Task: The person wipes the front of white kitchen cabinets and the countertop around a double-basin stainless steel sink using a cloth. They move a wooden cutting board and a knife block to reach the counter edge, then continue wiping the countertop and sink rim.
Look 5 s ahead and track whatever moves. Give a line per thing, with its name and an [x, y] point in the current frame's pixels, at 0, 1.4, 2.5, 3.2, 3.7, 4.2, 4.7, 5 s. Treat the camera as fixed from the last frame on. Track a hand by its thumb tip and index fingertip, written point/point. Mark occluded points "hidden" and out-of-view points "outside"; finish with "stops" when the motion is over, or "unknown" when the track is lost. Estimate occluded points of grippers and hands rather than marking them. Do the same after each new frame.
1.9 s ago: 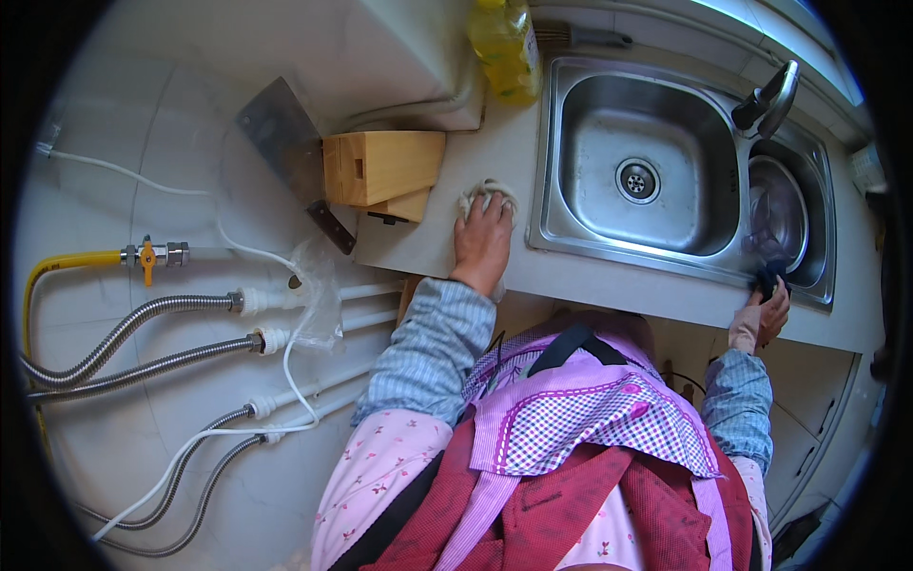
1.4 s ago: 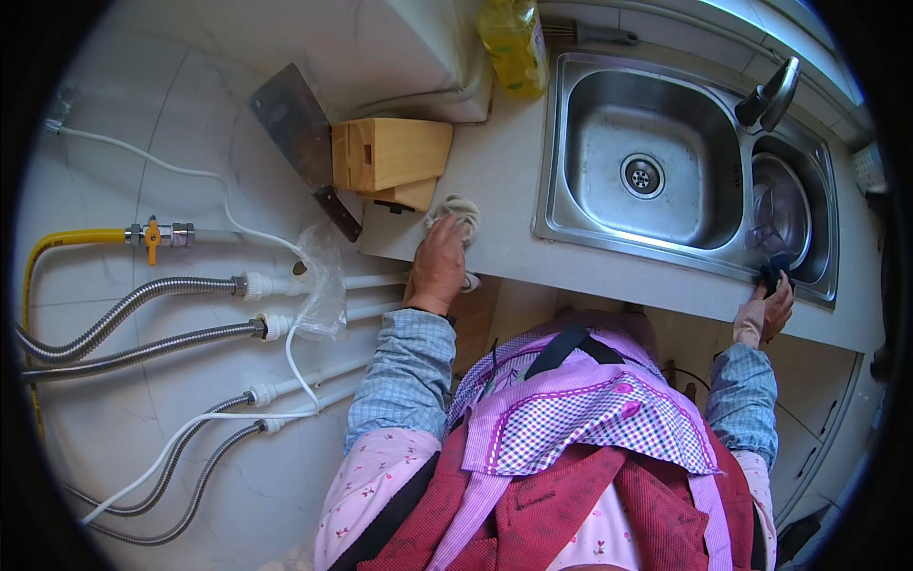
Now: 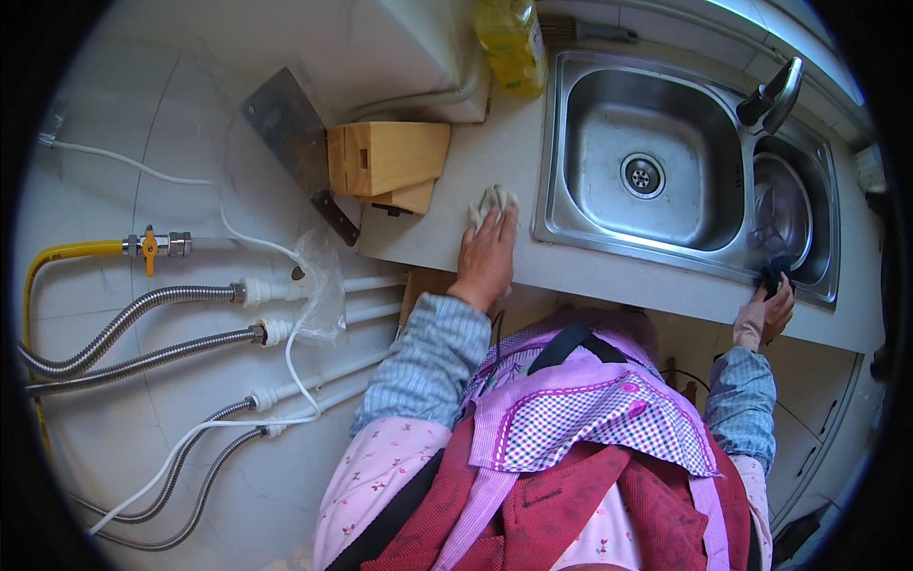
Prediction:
white cleaning cloth: [494, 204] [524, 138] [493, 155] [483, 151] [468, 189] [503, 196] [406, 241] [382, 233]
left hand: [504, 243]/[510, 213] [513, 159]/[528, 133] [482, 167]/[486, 143] [484, 174]/[484, 148] [465, 210]/[462, 183] [503, 223]/[504, 192] [412, 250]/[401, 227] [391, 239]/[373, 219]

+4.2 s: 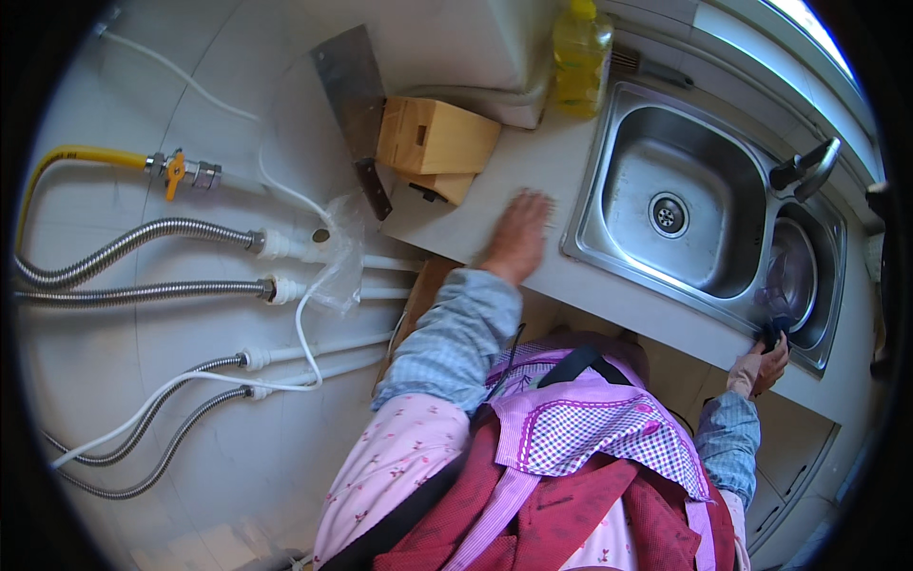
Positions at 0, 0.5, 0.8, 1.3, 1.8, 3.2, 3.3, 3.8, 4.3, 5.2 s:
white cleaning cloth: [536, 206] [429, 229] [406, 216] [537, 198] [528, 216] [543, 283] [495, 267] [499, 270] [502, 273] [481, 260]
left hand: [530, 231]/[538, 202] [433, 239]/[427, 214] [413, 224]/[400, 200] [530, 214]/[538, 186] [518, 229]/[530, 207] [520, 301]/[541, 281] [492, 287]/[503, 264] [501, 295]/[514, 275] [502, 298]/[515, 279] [478, 283]/[492, 261]

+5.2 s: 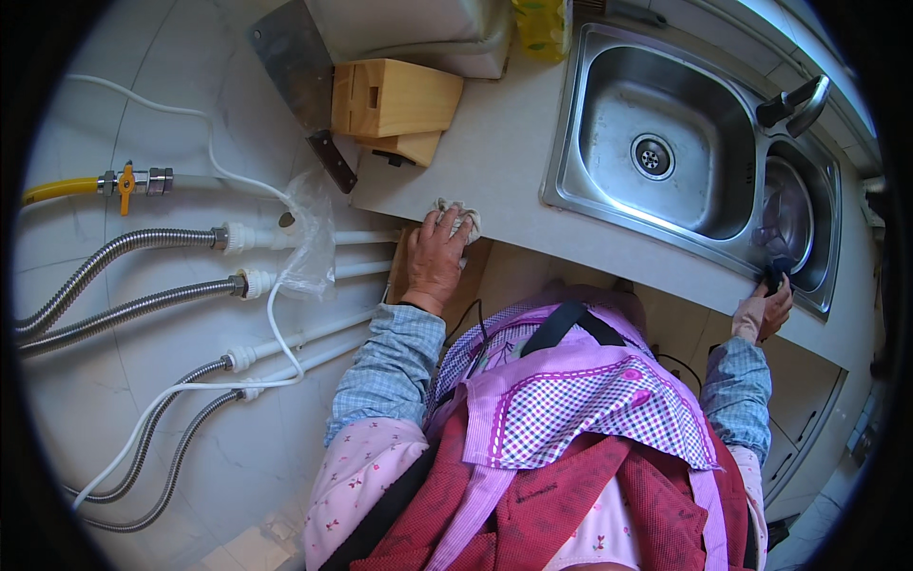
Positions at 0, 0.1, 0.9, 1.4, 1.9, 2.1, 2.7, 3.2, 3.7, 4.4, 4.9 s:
white cleaning cloth: [459, 221] [472, 226] [493, 223] [369, 193] [500, 132] [511, 112] [508, 271] [610, 333] [609, 295] [753, 297] [729, 293]
dark blue cloth: [776, 271] [776, 271] [777, 272] [777, 273] [776, 274] [774, 276] [772, 273] [642, 256] [567, 240] [453, 150] [457, 149]
left hand: [459, 245]/[470, 220] [476, 249]/[489, 224] [478, 247]/[492, 223] [379, 207]/[378, 188] [501, 152]/[512, 133] [509, 134]/[521, 118] [503, 278]/[510, 251] [624, 293]/[625, 292] [565, 248]/[609, 252] [472, 178]/[457, 161] [475, 175]/[458, 162]
right hand: [768, 283]/[784, 276] [768, 282]/[784, 275] [769, 284]/[784, 277] [768, 286]/[784, 278] [767, 286]/[784, 278] [766, 287]/[784, 279] [763, 283]/[782, 274] [661, 286]/[653, 246] [596, 336]/[607, 287] [738, 305]/[755, 282] [720, 314]/[733, 291]

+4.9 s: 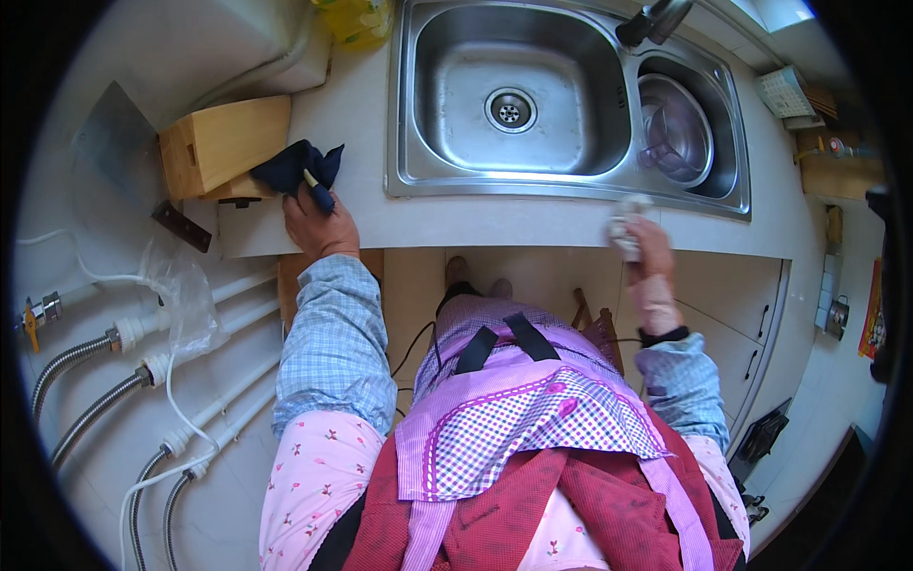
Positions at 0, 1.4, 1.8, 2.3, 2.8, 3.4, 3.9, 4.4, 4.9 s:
white cleaning cloth: [628, 224] [505, 230] [602, 224] [401, 221] [709, 250] [600, 230] [645, 236] [759, 263] [725, 236]
dark blue cloth: [301, 168] [304, 168] [308, 167] [304, 171] [298, 170] [290, 175] [281, 186] [298, 209] [480, 173]
left hand: [325, 188]/[305, 181] [326, 188]/[309, 179] [332, 187]/[308, 178] [325, 191]/[307, 180] [322, 192]/[299, 182] [312, 195]/[294, 188] [301, 206]/[279, 198] [323, 219]/[304, 226] [496, 201]/[473, 185]
right hand: [624, 249]/[631, 222] [533, 262]/[511, 238] [604, 243]/[603, 225] [417, 259]/[395, 245] [703, 240]/[704, 237] [601, 265]/[600, 231] [655, 255]/[657, 230] [745, 263]/[757, 248] [719, 255]/[729, 233]

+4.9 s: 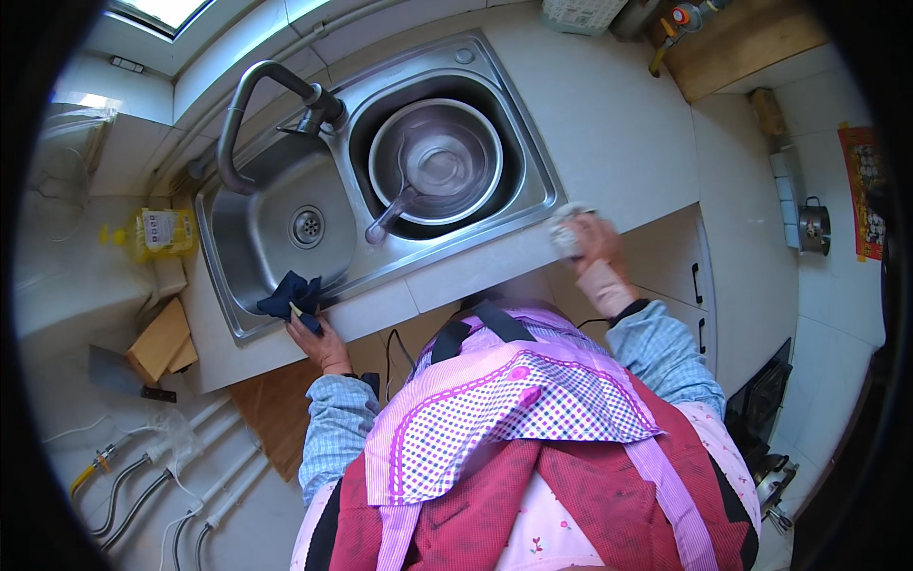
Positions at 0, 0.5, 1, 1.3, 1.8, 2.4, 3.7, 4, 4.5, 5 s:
white cleaning cloth: [568, 228] [541, 242] [584, 190] [549, 99] [525, 84] [501, 37] [510, 26] [528, 64] [667, 193] [596, 126]
dark blue cloth: [292, 298] [289, 297] [333, 275] [335, 274] [340, 277] [340, 277] [339, 279] [339, 276] [334, 288] [361, 275]
left hand: [312, 313]/[292, 309] [312, 304]/[295, 305] [362, 278]/[334, 282] [367, 282]/[336, 280] [373, 285]/[340, 282] [370, 285]/[341, 282] [372, 289]/[341, 284] [369, 285]/[338, 281] [362, 283]/[341, 289] [394, 274]/[366, 280]
right hand: [570, 252]/[567, 224] [565, 263]/[549, 246] [603, 199]/[586, 178] [575, 133]/[548, 102] [550, 97]/[521, 80] [518, 45]/[499, 31] [526, 29]/[508, 18] [534, 67]/[520, 58] [661, 197]/[658, 182] [615, 150]/[599, 121]

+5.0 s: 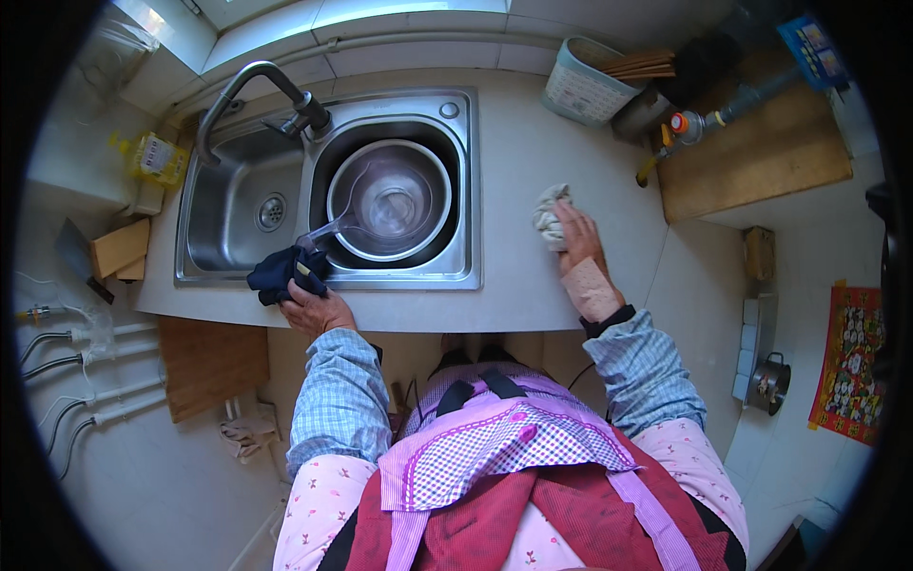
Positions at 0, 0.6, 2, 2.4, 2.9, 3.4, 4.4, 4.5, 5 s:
white cleaning cloth: [552, 216] [518, 128] [513, 123] [507, 119] [504, 118] [503, 117] [525, 174] [516, 148] [516, 112]
right hand: [564, 246]/[556, 211] [531, 134]/[519, 113] [521, 126]/[509, 108] [515, 122]/[503, 106] [517, 120]/[503, 100] [517, 120]/[502, 101] [539, 183]/[525, 157] [530, 154]/[518, 131] [520, 118]/[514, 104]

